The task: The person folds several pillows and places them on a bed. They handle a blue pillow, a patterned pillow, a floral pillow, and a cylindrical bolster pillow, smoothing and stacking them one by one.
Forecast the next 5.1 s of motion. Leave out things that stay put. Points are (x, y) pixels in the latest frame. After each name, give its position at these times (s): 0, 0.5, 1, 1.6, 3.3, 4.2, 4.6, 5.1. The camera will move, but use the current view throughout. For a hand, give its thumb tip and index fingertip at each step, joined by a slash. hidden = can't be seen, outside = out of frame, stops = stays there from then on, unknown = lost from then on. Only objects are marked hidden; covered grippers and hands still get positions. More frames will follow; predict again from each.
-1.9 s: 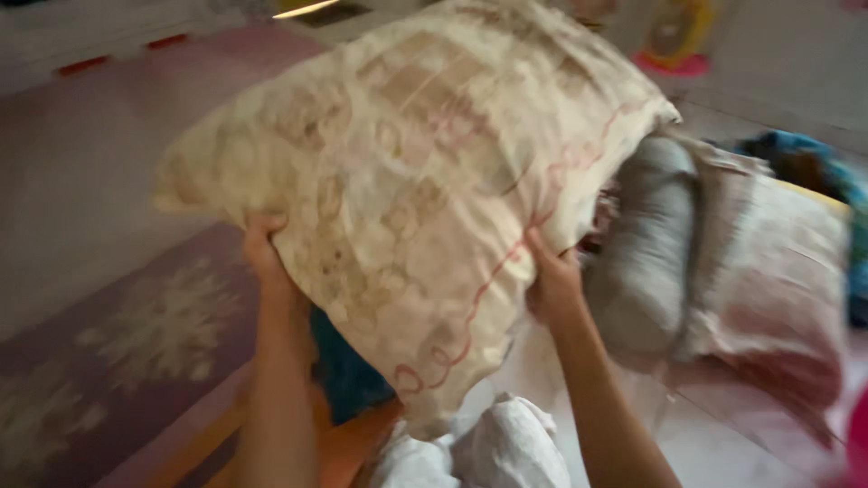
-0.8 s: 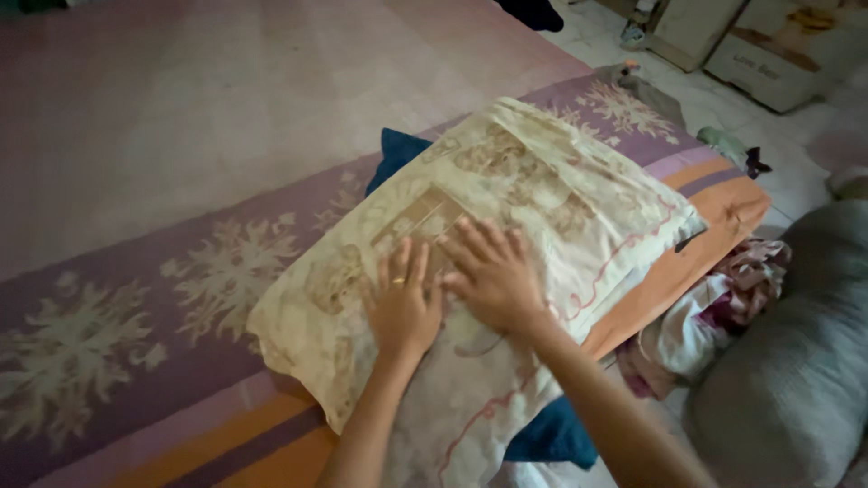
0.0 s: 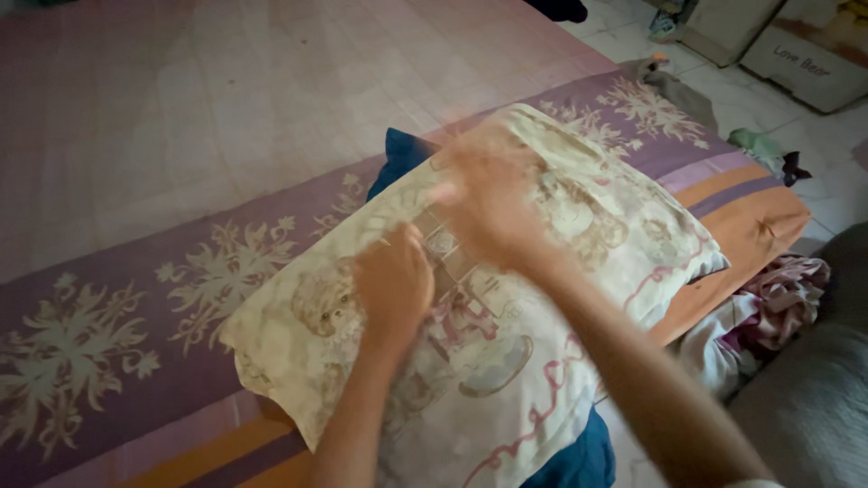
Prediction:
left hand: (426, 249)/(417, 237) (419, 236)/(397, 214) (425, 234)/(405, 207) (436, 199)/(416, 173) (560, 226)/(551, 192) (447, 353)/(418, 317) (316, 406)/(294, 396) (407, 297)/(395, 269)
right hand: (449, 189)/(452, 145) (504, 193)/(507, 169) (649, 209)/(654, 196) (417, 174)/(415, 160) (670, 288)/(670, 279) (524, 250)/(534, 222) (488, 274)/(510, 233) (435, 298)/(439, 263)

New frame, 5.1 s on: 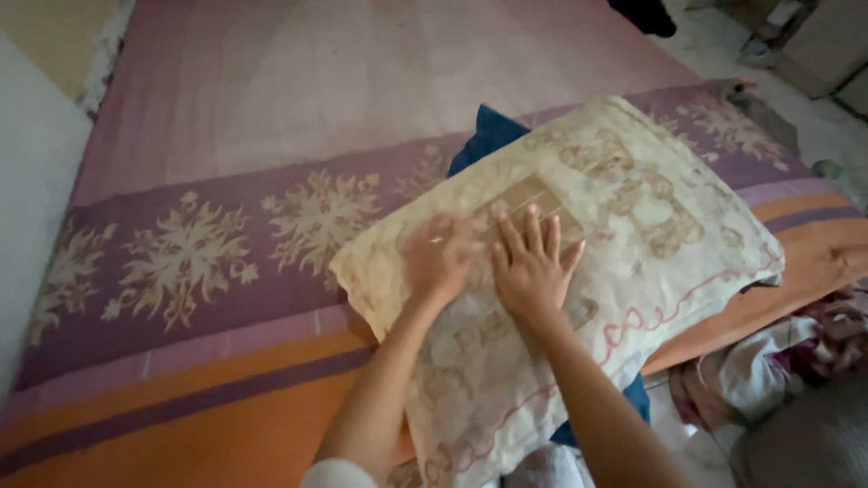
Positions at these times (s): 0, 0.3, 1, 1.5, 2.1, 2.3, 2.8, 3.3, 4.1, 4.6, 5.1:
cream teddy-bear print pillow: (542, 271) (542, 271) (531, 270) (571, 247) (607, 235) (584, 241) (569, 235) (549, 228) stops
left hand: (471, 247)/(464, 221) (375, 278)/(374, 274) (394, 260)/(382, 259) (392, 253)/(412, 251) (362, 258)/(395, 278) (373, 268)/(385, 276) (471, 268)/(441, 234) (483, 229)/(469, 208) (459, 156)/(440, 137) (452, 182)/(443, 174) (532, 204)/(507, 188)
right hand: (498, 249)/(506, 219) (491, 252)/(500, 223) (640, 293)/(625, 302) (719, 209)/(732, 180) (710, 86)/(717, 108) (647, 124)/(666, 143) (554, 223)/(569, 191) (511, 223)/(521, 191) (595, 169)/(600, 155) (613, 170)/(619, 158) (581, 208)/(585, 186)

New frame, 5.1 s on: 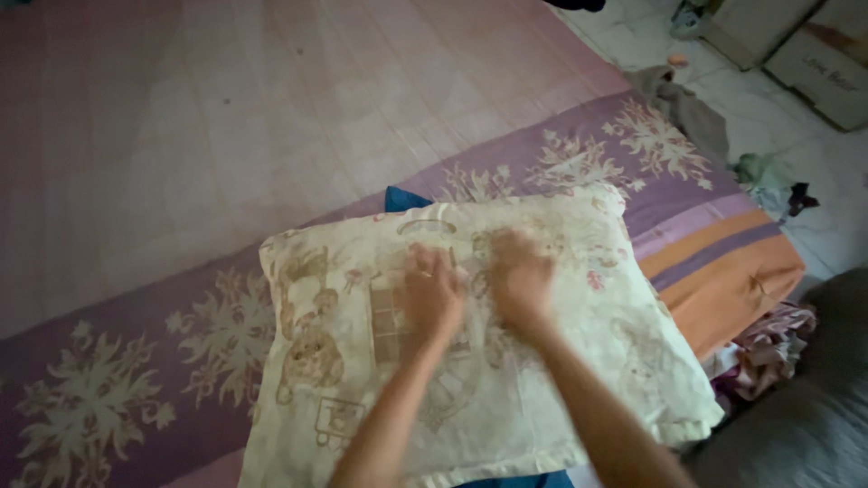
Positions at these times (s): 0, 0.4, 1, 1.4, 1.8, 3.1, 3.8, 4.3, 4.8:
cream teddy-bear print pillow: (468, 332) (468, 332) (462, 350) (320, 362) outside outside stops
blue pillow with feather print: (404, 201) (404, 201) (404, 201) (404, 201) (404, 201) (404, 201) (421, 388) (411, 375) (299, 372)
left hand: (444, 270)/(415, 252) (346, 315)/(315, 298) (269, 357)/(256, 373) outside/(146, 475) outside (312, 368)/(282, 354) (357, 388)/(343, 379) (344, 384)/(339, 389) (209, 371)/(216, 376)
right hand: (500, 269)/(504, 241) (573, 295)/(598, 271) (639, 285)/(657, 288) (515, 221)/(522, 226) (17, 282)/(52, 269) (376, 344)/(395, 301) (500, 373)/(510, 369) (507, 364)/(504, 360) (434, 322)/(429, 325)

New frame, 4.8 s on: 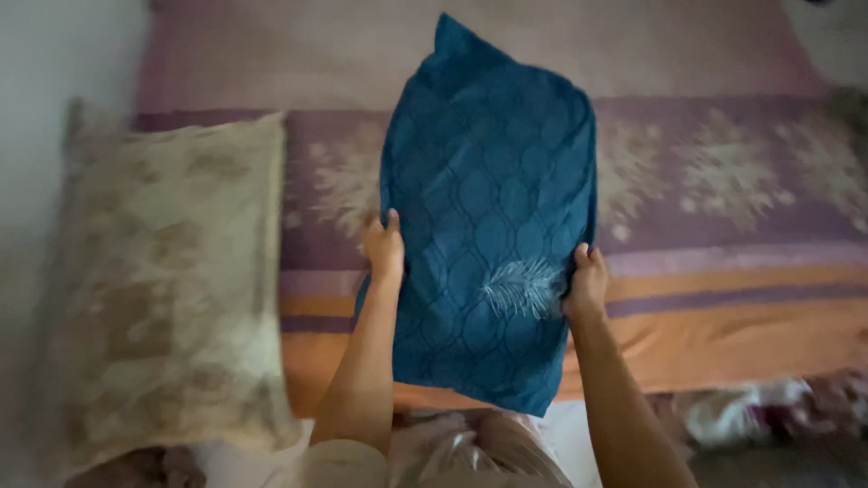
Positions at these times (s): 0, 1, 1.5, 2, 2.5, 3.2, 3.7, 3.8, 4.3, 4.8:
blue pillow with feather print: (486, 224) (87, 302) (72, 317) (100, 299) (125, 276) (129, 239) stops
left hand: (392, 210)/(390, 220) (104, 329)/(57, 315) (67, 373)/(9, 406) (15, 400)/outside (45, 400)/(3, 437) (368, 228)/(327, 203) (720, 427)/(682, 362) outside/(730, 413) outside outside
right hand: (580, 243)/(571, 246) (179, 289)/(196, 281) (95, 286)/(126, 217) (190, 248)/(206, 254) (190, 257)/(210, 249) (465, 217)/(516, 190) outside outside outside outside

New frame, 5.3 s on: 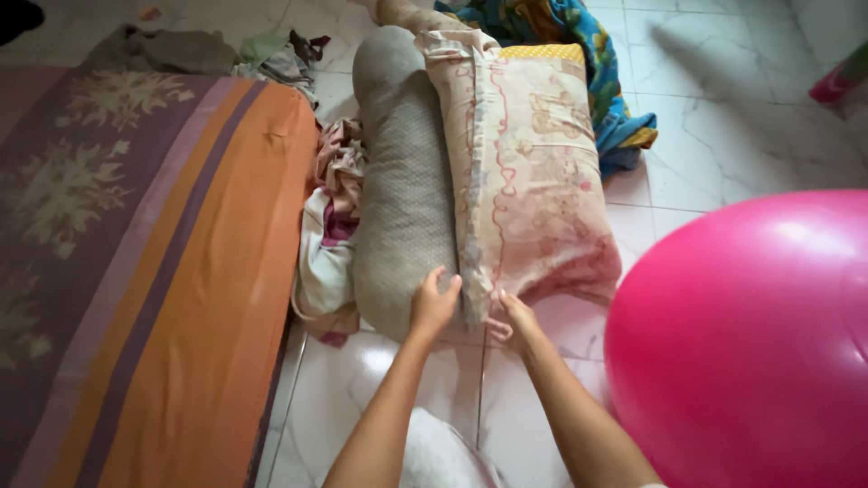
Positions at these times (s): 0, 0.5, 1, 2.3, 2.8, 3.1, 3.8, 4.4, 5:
pinkish bear pillow with yellow dotted end: (529, 176) (533, 162) (509, 200) (102, 353) (134, 415) stops
left hand: (456, 279)/(441, 267) (462, 235)/(452, 241) (479, 246)/(464, 248) outside outside outside outside outside outside
right hand: (502, 291)/(497, 295) (519, 256)/(510, 252) (497, 294)/(502, 306) (115, 308)/(159, 264) (64, 484)/(61, 430) outside outside outside (2, 385)/(11, 341)

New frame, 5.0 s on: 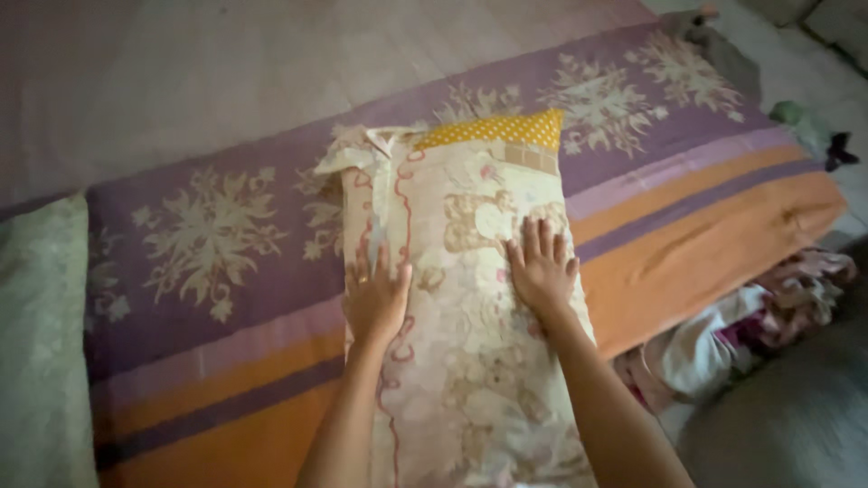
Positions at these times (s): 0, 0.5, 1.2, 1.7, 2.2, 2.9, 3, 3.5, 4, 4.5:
pinkish bear pillow with yellow dotted end: (461, 298) (461, 298) (456, 274) (484, 248) (507, 210) (469, 168) (458, 159) (455, 180) (449, 207) (446, 261)
left hand: (411, 268)/(384, 241) (401, 409)/(349, 370) (345, 386)/(363, 400) (199, 356)/(220, 313) (46, 268)/(113, 256) (325, 291)/(285, 242) (336, 282)/(295, 241) (383, 260)/(338, 238) (360, 244)/(341, 247) (379, 318)/(342, 283)
right hand: (511, 244)/(533, 216) (522, 389)/(550, 350) (582, 381)/(584, 383) (744, 296)/(703, 298) outside (617, 263)/(617, 235) (595, 267)/(599, 239) (548, 264)/(569, 223) (563, 242)/(570, 207) (549, 289)/(565, 271)

